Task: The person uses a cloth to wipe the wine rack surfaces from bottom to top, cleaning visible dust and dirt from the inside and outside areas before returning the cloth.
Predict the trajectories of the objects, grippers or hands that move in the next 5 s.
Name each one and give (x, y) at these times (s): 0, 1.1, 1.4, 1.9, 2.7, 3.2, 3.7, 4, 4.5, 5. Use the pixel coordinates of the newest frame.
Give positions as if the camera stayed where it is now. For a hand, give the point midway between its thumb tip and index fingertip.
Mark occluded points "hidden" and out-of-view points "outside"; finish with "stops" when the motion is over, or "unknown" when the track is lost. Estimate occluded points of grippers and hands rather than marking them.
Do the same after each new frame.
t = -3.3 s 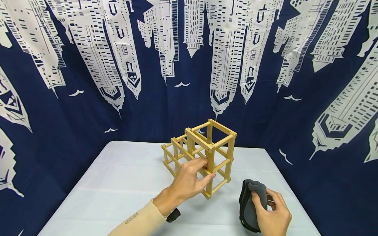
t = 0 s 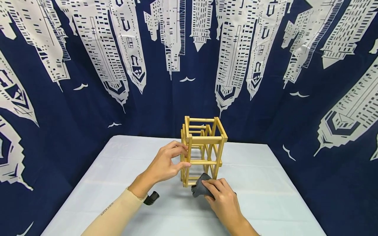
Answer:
dark gray cloth: (204, 187) (194, 182) (190, 184) (203, 189) (218, 192) (221, 177) (219, 170) (213, 170) (206, 169) (215, 169)
right hand: (208, 190) (197, 175) (194, 179) (206, 184) (222, 187) (227, 175) (213, 171) (206, 168) (198, 169) (209, 167)

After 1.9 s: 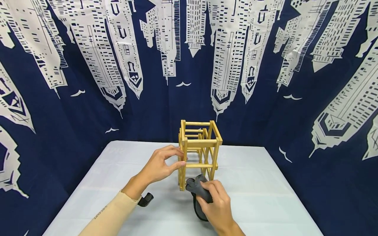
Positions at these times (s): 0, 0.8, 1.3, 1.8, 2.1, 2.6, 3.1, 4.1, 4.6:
dark gray cloth: (200, 192) (214, 195) (217, 179) (215, 173) (209, 172) (202, 171) (211, 171) (202, 169) (192, 171)
left hand: (189, 162) (190, 162) (188, 162) (188, 162) (187, 163) (188, 162) (187, 162) (187, 173) (186, 174)
right hand: (202, 187) (219, 189) (222, 177) (208, 173) (202, 171) (195, 172) (205, 170) (204, 159) (194, 160)

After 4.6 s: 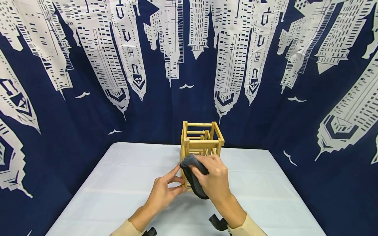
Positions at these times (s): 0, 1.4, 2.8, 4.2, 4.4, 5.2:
dark gray cloth: (194, 172) (219, 176) (224, 164) (212, 139) (218, 142) (248, 161)
left hand: (189, 176) (185, 136) (192, 135) (193, 134) (192, 134) (203, 138)
right hand: (196, 161) (225, 161) (228, 152) (207, 141) (220, 141) (254, 149)

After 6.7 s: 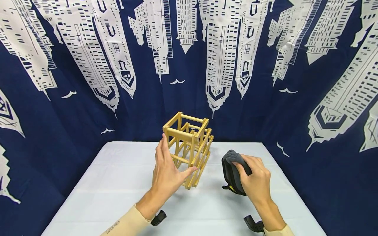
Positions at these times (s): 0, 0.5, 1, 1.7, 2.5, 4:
dark gray cloth: (235, 172) (232, 176) (230, 176) (225, 177) (208, 183) (189, 186)
left hand: (183, 149) (179, 150) (170, 149) (167, 147) (167, 170) (166, 169)
right hand: (242, 159) (238, 163) (236, 165) (231, 166) (211, 170) (185, 192)

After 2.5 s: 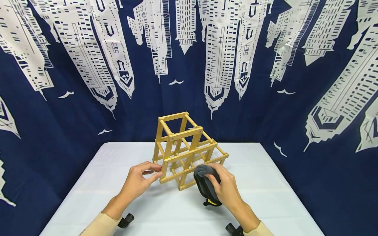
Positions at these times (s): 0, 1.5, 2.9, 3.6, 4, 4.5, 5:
dark gray cloth: (207, 184) (188, 186) (228, 184) (209, 188) (191, 190) (189, 191) (190, 182)
right hand: (210, 171) (185, 193) (227, 181) (207, 185) (189, 190) (188, 189) (192, 184)

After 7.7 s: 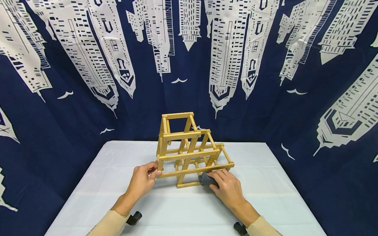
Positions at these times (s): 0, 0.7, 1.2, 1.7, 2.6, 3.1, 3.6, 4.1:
dark gray cloth: (210, 178) (233, 178) (230, 180) (237, 176) (185, 179) (164, 181) (166, 180) (197, 176)
right hand: (213, 180) (233, 180) (231, 180) (237, 173) (186, 182) (166, 183) (170, 183) (199, 178)

